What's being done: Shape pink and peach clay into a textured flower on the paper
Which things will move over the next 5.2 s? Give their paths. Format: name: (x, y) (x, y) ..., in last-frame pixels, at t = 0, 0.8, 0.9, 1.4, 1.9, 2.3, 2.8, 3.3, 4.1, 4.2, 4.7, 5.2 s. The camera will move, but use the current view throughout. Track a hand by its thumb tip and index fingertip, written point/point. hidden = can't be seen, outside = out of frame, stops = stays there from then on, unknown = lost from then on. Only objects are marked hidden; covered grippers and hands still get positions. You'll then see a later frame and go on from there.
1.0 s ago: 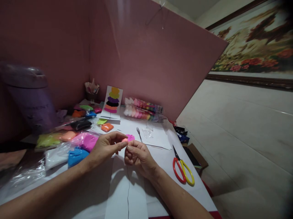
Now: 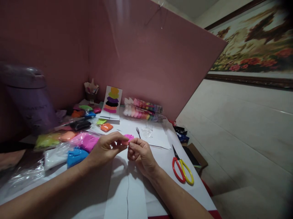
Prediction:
left hand: (128, 144)/(128, 141) (125, 136)/(127, 133) (126, 137)/(127, 134) (126, 136)/(128, 135) (123, 130)/(127, 140) (128, 141)/(129, 136) (124, 131)/(125, 140) (127, 137)/(124, 140) (128, 138)/(124, 142) (128, 137)/(122, 144) (128, 138)/(123, 146) (129, 140)/(123, 151)
right hand: (130, 143)/(130, 145) (130, 140)/(131, 144) (130, 140)/(131, 144) (130, 141)/(131, 144) (129, 142)/(130, 145) (130, 142)/(130, 145) (129, 142)/(130, 145) (129, 142)/(130, 145) (127, 143)/(129, 146) (127, 143)/(129, 147) (125, 147)/(126, 147) (123, 149)/(126, 142)

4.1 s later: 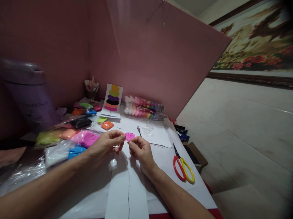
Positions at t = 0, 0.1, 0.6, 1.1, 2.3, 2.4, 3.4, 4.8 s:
left hand: (130, 136)/(125, 140) (130, 135)/(123, 142) (130, 136)/(124, 144) (130, 138)/(124, 149) (128, 143)/(127, 146) (127, 149)/(128, 151) (121, 165)/(125, 170) (121, 166)/(124, 170)
right hand: (128, 141)/(130, 144) (128, 141)/(130, 145) (126, 145)/(127, 146) (124, 147)/(127, 140) (132, 142)/(131, 141) (132, 143)/(131, 141) (133, 142)/(130, 141) (132, 146)/(129, 145)

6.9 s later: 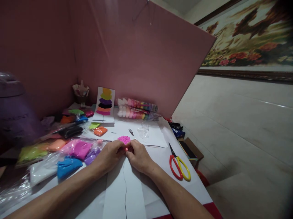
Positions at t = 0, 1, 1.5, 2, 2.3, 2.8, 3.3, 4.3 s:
left hand: (123, 150)/(125, 151) (123, 146)/(124, 147) (124, 150)/(126, 152) (122, 143)/(124, 144) (123, 148)/(125, 151) (122, 143)/(123, 147) (122, 140)/(121, 144) (116, 147)/(119, 151)

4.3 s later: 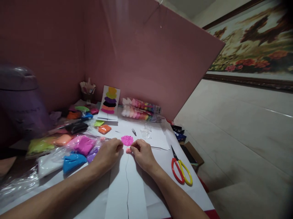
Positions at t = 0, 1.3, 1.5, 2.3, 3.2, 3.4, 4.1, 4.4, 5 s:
left hand: (120, 146)/(123, 150) (118, 152)/(125, 155) (118, 154)/(127, 154) (120, 149)/(122, 152) (117, 149)/(121, 149) (117, 148)/(122, 149) (118, 147)/(121, 148) (121, 145)/(120, 149) (118, 146)/(120, 149)
right hand: (133, 147)/(132, 150) (134, 149)/(128, 152) (132, 151)/(126, 153) (133, 150)/(129, 153) (133, 152)/(124, 152) (131, 152)/(123, 150) (134, 151)/(126, 151) (133, 150)/(124, 149) (130, 155)/(125, 152)

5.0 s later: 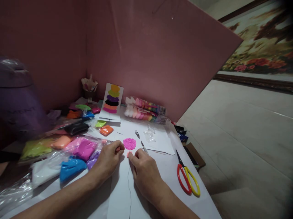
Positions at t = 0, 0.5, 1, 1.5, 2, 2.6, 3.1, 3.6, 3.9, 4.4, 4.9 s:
small metal fork: (142, 143) (142, 143) (142, 143) (142, 143) (146, 135) (153, 140) (157, 143) (157, 142) (161, 141) (162, 140) (161, 148)
left hand: (121, 151)/(123, 154) (122, 151)/(124, 154) (122, 150)/(124, 153) (126, 145)/(125, 147) (129, 143)/(130, 142) (129, 147)/(135, 145) (131, 144)/(134, 144) (134, 151)/(134, 147) (133, 150)/(133, 147) (133, 153)/(133, 147) (126, 144)/(131, 143)
right hand: (133, 161)/(128, 156) (133, 160)/(127, 156) (134, 159)/(127, 158) (145, 149)/(144, 147) (148, 141)/(145, 139) (145, 147)/(145, 136) (150, 147)/(150, 141) (153, 147)/(151, 143) (158, 143)/(155, 139) (168, 136)/(159, 139) (160, 135)/(153, 144)

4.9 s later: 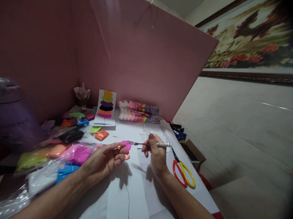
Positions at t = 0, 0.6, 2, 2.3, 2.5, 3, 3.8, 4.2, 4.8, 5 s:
small metal fork: (147, 144) (149, 145) (143, 148) (145, 146) (143, 141) (140, 143) (142, 140) (143, 138) (143, 142) (140, 143)
left hand: (120, 146)/(125, 145) (122, 146)/(127, 146) (128, 182)/(130, 188) stops
right hand: (150, 134)/(145, 143) (142, 136)/(140, 139) (133, 146)/(136, 148) (134, 143)/(136, 146) (134, 144)/(134, 146) (131, 150)/(132, 150) (134, 149)/(136, 146) (136, 146)/(137, 143) (132, 146)/(134, 146) (131, 147)/(131, 147)

